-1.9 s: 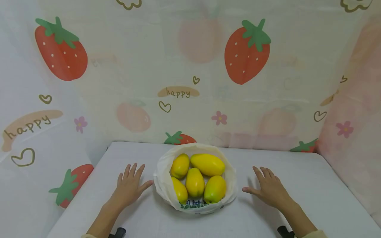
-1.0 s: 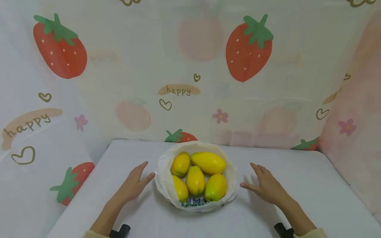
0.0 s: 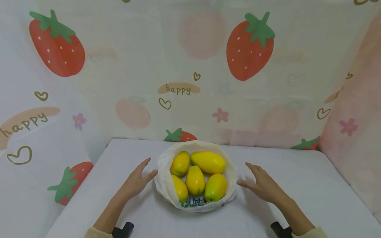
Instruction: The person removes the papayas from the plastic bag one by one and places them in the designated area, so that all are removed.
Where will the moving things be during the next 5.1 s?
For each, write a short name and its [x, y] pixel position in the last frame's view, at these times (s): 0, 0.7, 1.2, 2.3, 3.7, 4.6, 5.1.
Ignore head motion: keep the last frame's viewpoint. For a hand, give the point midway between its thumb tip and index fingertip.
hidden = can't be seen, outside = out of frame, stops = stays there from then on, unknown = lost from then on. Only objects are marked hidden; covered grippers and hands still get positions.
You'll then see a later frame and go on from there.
left hand: [154, 161] [158, 157] [163, 156] [167, 159] unknown
right hand: [236, 168] [230, 167] [227, 166] [221, 166] [211, 174] [209, 186] [207, 188]

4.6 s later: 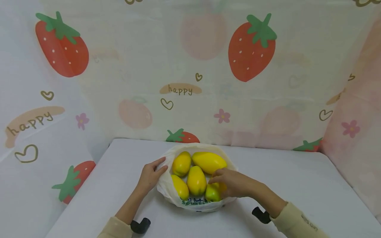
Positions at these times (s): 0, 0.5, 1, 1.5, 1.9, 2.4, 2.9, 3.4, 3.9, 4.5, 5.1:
yellow papaya with green tip: [216, 190] [216, 191] [215, 192] [214, 187] [217, 180] [222, 172] [228, 165] [237, 158] [247, 152] [253, 149] [257, 150]
right hand: [210, 187] [209, 189] [209, 188] [211, 183] [213, 176] [217, 169] [222, 163] [230, 155] [238, 148] [243, 145] [247, 146]

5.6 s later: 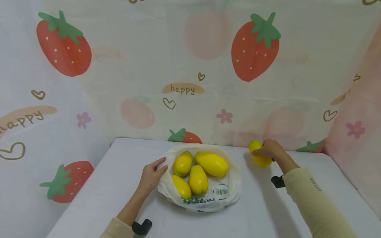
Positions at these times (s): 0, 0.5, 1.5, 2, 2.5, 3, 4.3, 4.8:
right hand: [251, 150] [252, 152] [252, 151] [252, 151] [251, 151] [249, 151] [240, 141] [234, 141]

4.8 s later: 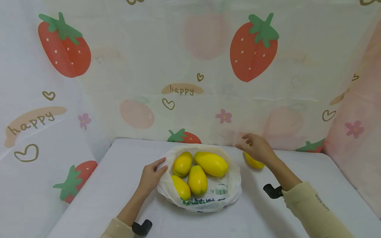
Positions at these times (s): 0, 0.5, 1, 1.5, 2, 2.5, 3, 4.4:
right hand: [234, 141] [225, 144] [217, 145] [213, 147] [208, 152] [205, 155] [204, 158] [204, 159]

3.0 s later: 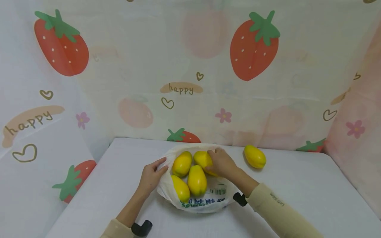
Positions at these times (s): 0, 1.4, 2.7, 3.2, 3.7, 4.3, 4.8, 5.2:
large yellow papaya: [210, 163] [210, 162] [212, 162] [212, 162] [213, 161] [216, 159] [216, 157] [218, 155]
right hand: [203, 158] [204, 159] [208, 160] [209, 159] [211, 158] [213, 156] [214, 154] [216, 152]

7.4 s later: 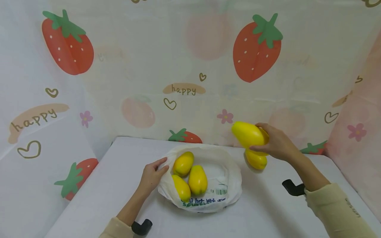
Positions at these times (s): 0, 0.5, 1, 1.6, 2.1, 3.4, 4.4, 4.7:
large yellow papaya: [250, 137] [259, 136] [267, 138] [274, 141] [280, 145] [281, 156] [278, 159] [279, 159]
right hand: [246, 136] [253, 136] [260, 135] [266, 137] [272, 141] [273, 150] stops

